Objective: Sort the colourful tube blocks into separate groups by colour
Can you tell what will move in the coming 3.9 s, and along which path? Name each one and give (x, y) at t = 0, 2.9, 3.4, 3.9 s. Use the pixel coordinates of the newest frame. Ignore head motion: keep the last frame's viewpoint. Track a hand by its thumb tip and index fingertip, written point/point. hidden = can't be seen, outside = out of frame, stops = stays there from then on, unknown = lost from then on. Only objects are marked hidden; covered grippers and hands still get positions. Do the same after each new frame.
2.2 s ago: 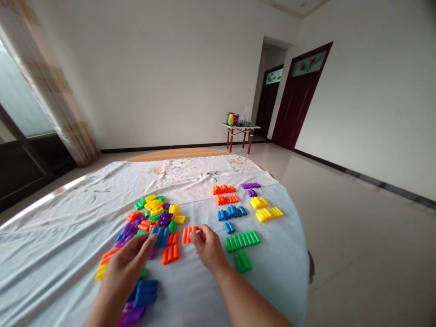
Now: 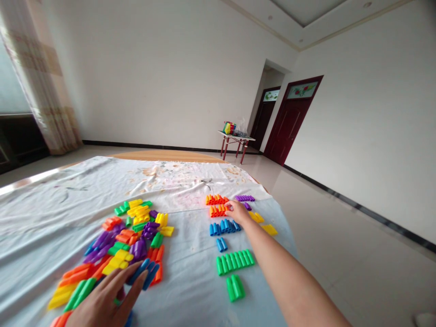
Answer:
blue tube block: (144, 273) (231, 242) stops
right hand: (227, 213)/(225, 207) (252, 244)/(248, 239) (251, 249)/(245, 244) (197, 281)/(189, 275)

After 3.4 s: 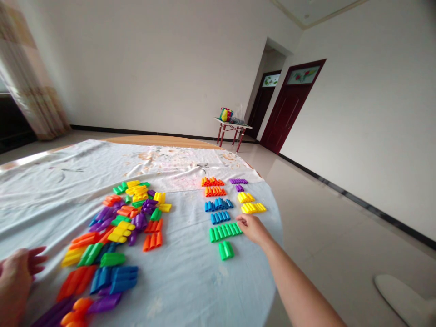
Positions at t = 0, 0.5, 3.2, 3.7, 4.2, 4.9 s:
orange three-tube block: (153, 241) (153, 241) (219, 186) (210, 188) stops
right hand: (239, 222)/(235, 220) (190, 245)/(184, 241) (226, 190)/(221, 182) (215, 192)/(210, 184) (214, 191)/(209, 185) (132, 271)/(123, 263)

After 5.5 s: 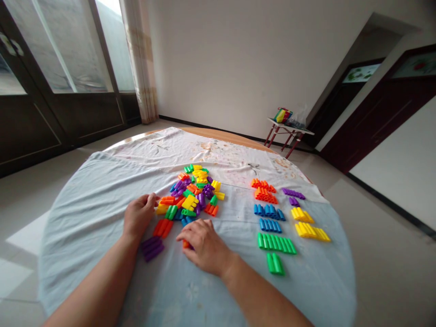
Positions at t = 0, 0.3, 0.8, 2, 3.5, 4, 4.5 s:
orange round-tipped block: (186, 243) (216, 217) (213, 218) (214, 223) (277, 184) (270, 184) (274, 184)
purple tube block: (206, 239) (218, 233) (219, 228) (229, 229) stops
left hand: (155, 195)/(159, 201) (159, 196)/(160, 200) (180, 201)/(177, 193) (164, 192)/(165, 194) unknown
right hand: (184, 249)/(176, 241) (217, 225)/(211, 212) (212, 224)/(214, 213) (217, 230)/(214, 219) (279, 188)/(273, 181) (273, 189)/(268, 180) (260, 191)/(255, 185)

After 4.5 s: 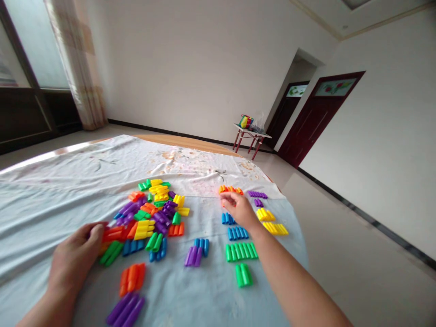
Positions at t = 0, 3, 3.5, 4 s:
blue three-tube block: (202, 246) (202, 246) (197, 249) (190, 253)
right hand: (224, 202)/(220, 197) (226, 217)/(220, 208) (195, 257)/(188, 242) (186, 269)/(188, 253)

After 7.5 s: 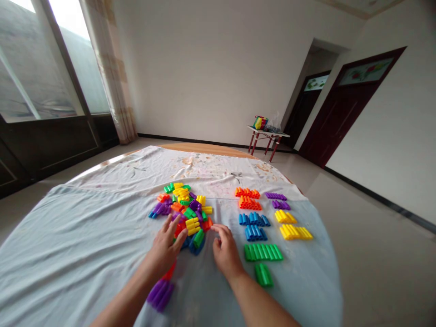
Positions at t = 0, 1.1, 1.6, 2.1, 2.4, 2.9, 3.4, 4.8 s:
small green tube block: hidden hidden (191, 187) (191, 187) (189, 186) (186, 195) (180, 205) (180, 205)
left hand: (185, 231)/(182, 218) (190, 197)/(191, 192) (193, 215)/(199, 211) (198, 212)/(200, 213) (187, 192)/(188, 192) (184, 197)/(185, 198) (180, 210)/(178, 208) (159, 219)/(161, 220)
right hand: (219, 241)/(211, 228) (223, 240)/(216, 223) (222, 240)/(216, 224) (223, 240)/(218, 222) (223, 240)/(217, 222) (222, 239)/(216, 223) (222, 239)/(215, 225) (210, 237)/(208, 222)

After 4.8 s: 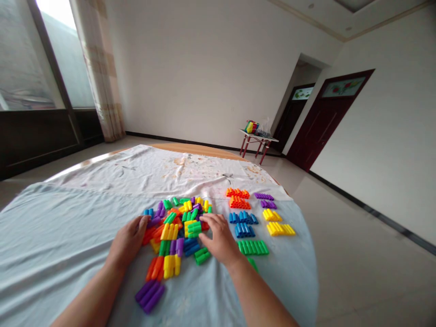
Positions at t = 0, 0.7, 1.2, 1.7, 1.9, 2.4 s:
green tube block: (194, 229) (202, 253) (199, 259) (253, 249) (268, 259) (265, 266)
right hand: (201, 235)/(200, 220) (192, 268)/(201, 244) (201, 271)/(197, 246) (257, 260)/(254, 240) (273, 271)/(268, 251) (273, 275)/(266, 253)

